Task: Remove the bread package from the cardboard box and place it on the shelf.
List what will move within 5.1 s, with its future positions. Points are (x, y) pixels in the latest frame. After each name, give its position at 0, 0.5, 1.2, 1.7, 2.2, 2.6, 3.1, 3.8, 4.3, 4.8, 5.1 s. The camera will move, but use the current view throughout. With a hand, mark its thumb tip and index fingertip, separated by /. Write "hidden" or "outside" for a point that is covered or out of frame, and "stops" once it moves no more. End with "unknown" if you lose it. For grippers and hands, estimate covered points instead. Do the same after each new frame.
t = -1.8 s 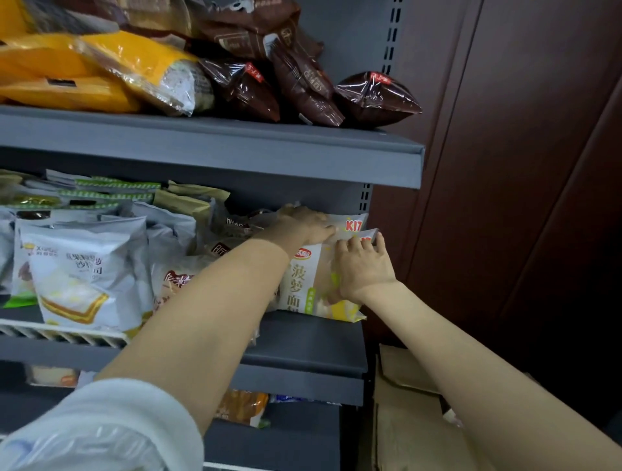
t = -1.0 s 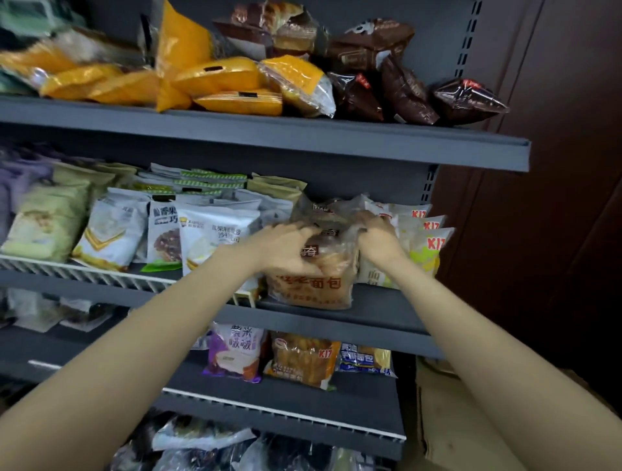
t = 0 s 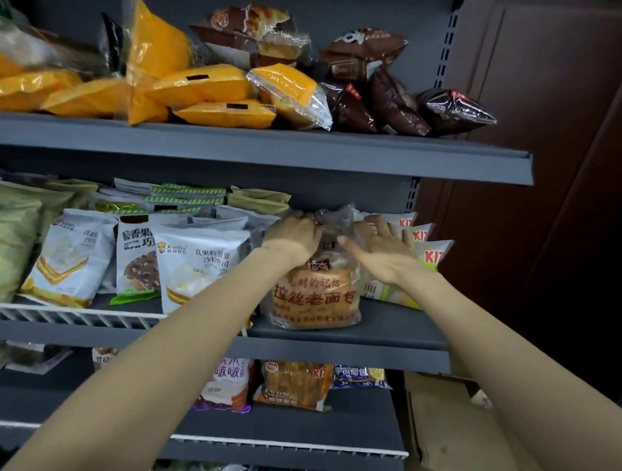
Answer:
white toast bread pack: (199, 270) (199, 270) (199, 270) (199, 270) (211, 275) (220, 273) (225, 274) (227, 270) (233, 270) stops
left hand: (315, 224)/(307, 227) (326, 221)/(317, 216) (306, 228)/(310, 225) (299, 301)/(309, 244) (150, 199)/(147, 220) (195, 195)/(212, 222) (196, 200)/(204, 213) (255, 203)/(262, 197) (250, 195)/(244, 194) (252, 195)/(242, 189) (244, 203)/(252, 204)
right hand: (340, 238)/(352, 223) (330, 234)/(337, 223) (324, 256)/(318, 231) (309, 307)/(329, 269) (220, 204)/(248, 214) (207, 216)/(229, 215) (202, 252)/(211, 210) (204, 299)/(219, 225) (212, 296)/(223, 218) stops

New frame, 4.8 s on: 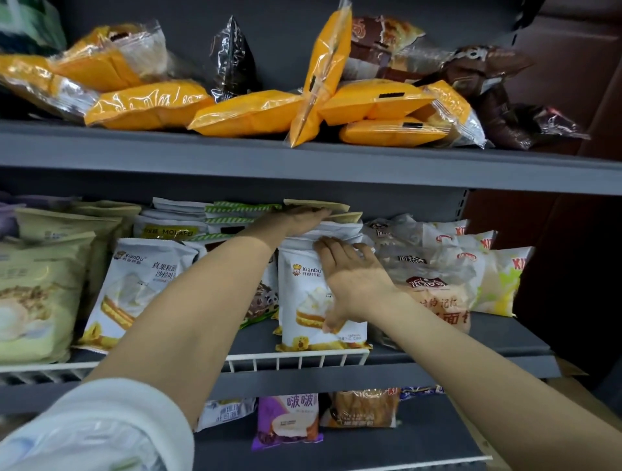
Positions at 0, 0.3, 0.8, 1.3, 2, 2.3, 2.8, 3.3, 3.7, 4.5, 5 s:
white toast bread pack: (323, 296) (324, 296) (321, 293) (337, 297) stops
white and green chocolate bread pack: (262, 291) (262, 291) (244, 294) (236, 281) (235, 270) (240, 270) (244, 274) (240, 269) (253, 268) stops
white toast bread pack: (134, 291) (134, 291) (134, 291) (134, 291) (134, 291) (134, 291) (134, 291) (140, 300) (141, 297) (148, 280) (152, 271)
left hand: (340, 212)/(310, 205) (329, 221)/(326, 221) (272, 230)/(271, 208) (221, 287)/(220, 225) (214, 226)/(214, 228) (224, 219)/(223, 225) (225, 216)/(227, 208) (160, 226)/(187, 215) (128, 338)/(140, 242) (149, 308)/(124, 232) (162, 281)/(127, 223)
right hand: (322, 326)/(316, 236) (323, 326)/(316, 238) (288, 315)/(308, 224) (255, 320)/(263, 264) (237, 261)/(249, 252) (237, 267)/(247, 254) (238, 260)/(238, 218) (205, 270)/(215, 218) (154, 310)/(183, 235) (146, 301)/(193, 233) (161, 279)/(183, 214)

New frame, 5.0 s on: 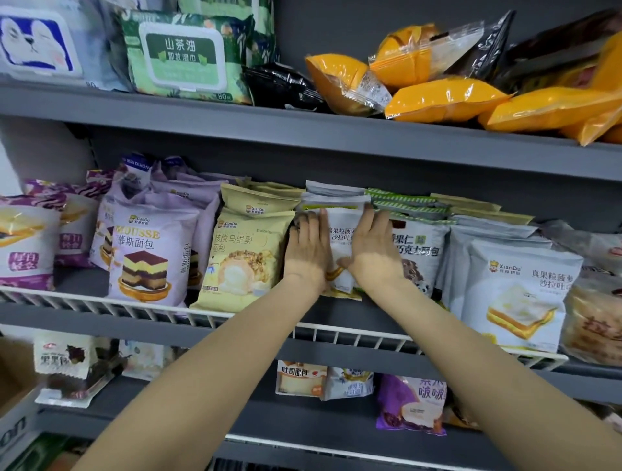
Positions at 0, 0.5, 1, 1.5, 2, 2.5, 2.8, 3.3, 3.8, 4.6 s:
white toast bread pack: (335, 251) (326, 258) (325, 257) (324, 257) (333, 254) stops
pale yellow-green bread pack: (243, 262) (243, 262) (243, 262) (243, 262) (237, 264) (251, 246) (244, 247) (248, 246) stops
left hand: (339, 261)/(318, 205) (321, 211)/(320, 217) (331, 197)/(331, 191) (319, 191)/(317, 194) (238, 249)/(248, 196) (239, 239)/(242, 203) (239, 219)/(246, 194) (244, 181)/(242, 187) (271, 192)/(265, 175) (134, 211)/(152, 189)
right hand: (341, 259)/(369, 201) (328, 268)/(340, 204) (329, 269)/(333, 194) (327, 248)/(342, 190) (247, 269)/(268, 215) (253, 272)/(265, 226) (254, 291)/(270, 221) (248, 277)/(257, 199) (236, 260)/(255, 200) (132, 266)/(173, 201)

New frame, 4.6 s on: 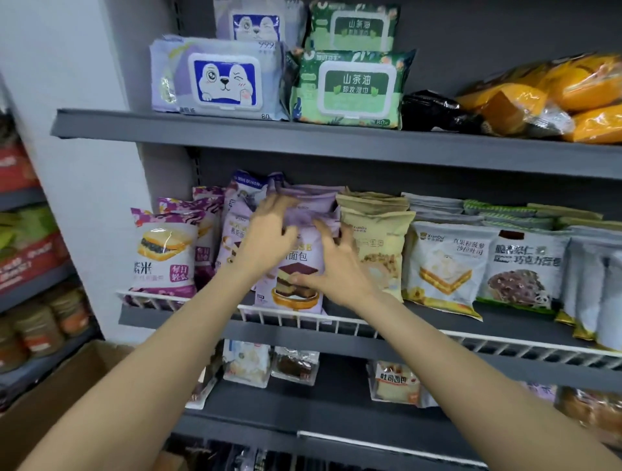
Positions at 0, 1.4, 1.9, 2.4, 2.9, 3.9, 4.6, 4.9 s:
lilac mousse bread pack: (294, 267) (303, 261) stops
left hand: (291, 227)/(294, 206) (271, 208)/(279, 201) (282, 203)/(279, 208) (306, 202)/(315, 201) (315, 187)/(320, 188) (319, 188)/(315, 195) (233, 220)/(256, 203) (233, 217)/(238, 199)
right hand: (289, 277)/(315, 217) (305, 279)/(308, 216) (305, 278)/(306, 215) (304, 277)/(305, 213) (303, 277)/(304, 215) (302, 276)/(304, 214) (235, 247)/(245, 213) (264, 259)/(256, 219)

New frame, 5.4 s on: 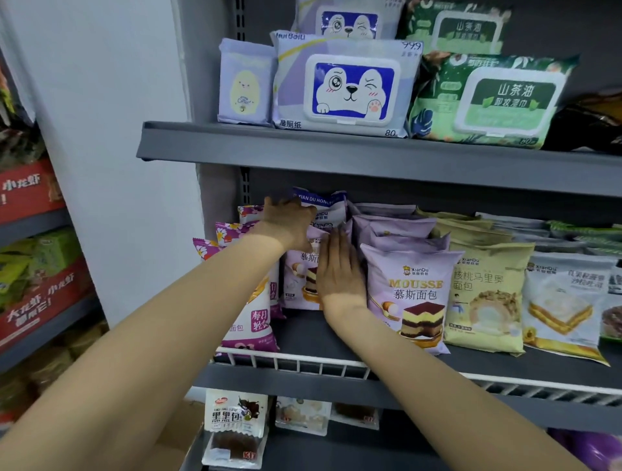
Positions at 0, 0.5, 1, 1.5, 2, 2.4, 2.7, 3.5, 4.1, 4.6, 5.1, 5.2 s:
lilac mousse bread pack: (313, 269) (314, 267) (315, 265) (316, 257) (317, 256) (320, 252) stops
white and magenta purple rice bread pack: (249, 306) (249, 306) (249, 306) (249, 306) (249, 306) (246, 293) (248, 281) (252, 278) (252, 276) (248, 273) (238, 250) (238, 250)
white and brown chocolate bun pouch: (235, 427) (235, 427) (235, 427) (235, 427) (235, 427) (235, 427) (235, 427) (235, 427) (235, 427) (235, 427) (239, 416) (241, 415)
left hand: (315, 240)/(312, 214) (303, 225)/(302, 220) (296, 212)/(294, 217) (274, 201)/(273, 210) (250, 207)/(257, 204) (240, 299)/(194, 235) (238, 298)/(232, 253) (234, 302)/(246, 227) (229, 313)/(209, 218) (210, 287)/(209, 241) (229, 444)/(210, 426) (241, 462)/(206, 430)
right hand: (327, 269)/(327, 262) (322, 268)/(323, 248) (312, 273)/(316, 251) (301, 292)/(315, 223) (291, 283)/(303, 228) (238, 325)/(282, 238) (235, 316)/(253, 235) (230, 286)/(275, 228) (224, 290)/(247, 226) (236, 295)/(240, 247) (264, 452)/(258, 430) (263, 466)/(265, 417)

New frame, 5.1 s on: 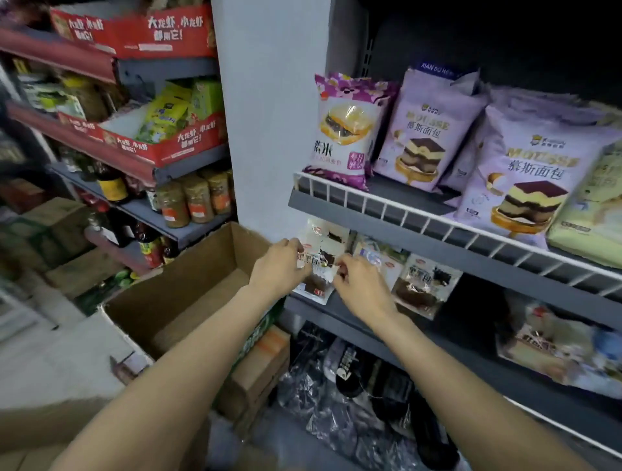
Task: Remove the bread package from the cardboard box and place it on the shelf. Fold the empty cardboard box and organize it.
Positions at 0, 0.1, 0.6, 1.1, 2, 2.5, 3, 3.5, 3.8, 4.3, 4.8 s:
white and brown chocolate bun pouch: (426, 286) (426, 286) (426, 286) (426, 286) (426, 286) (426, 286) (419, 282) (421, 273) (421, 272) (421, 273) (425, 279)
left hand: (311, 262)/(299, 249) (315, 285)/(293, 258) (323, 284)/(297, 239) (320, 285)/(310, 239) (353, 276)/(359, 254) (357, 280)/(365, 260) (400, 291)/(406, 280) (404, 286)/(414, 276) (404, 281)/(404, 270) (406, 281)/(418, 268) (340, 297)/(338, 300)
right hand: (337, 273)/(335, 261) (332, 289)/(340, 261) (331, 286)/(326, 252) (330, 280)/(324, 249) (370, 277)/(381, 255) (370, 279)/(376, 255) (410, 296)/(447, 278) (411, 289)/(440, 265) (431, 285)/(440, 268) (423, 290)/(426, 274) (354, 315)/(344, 310)

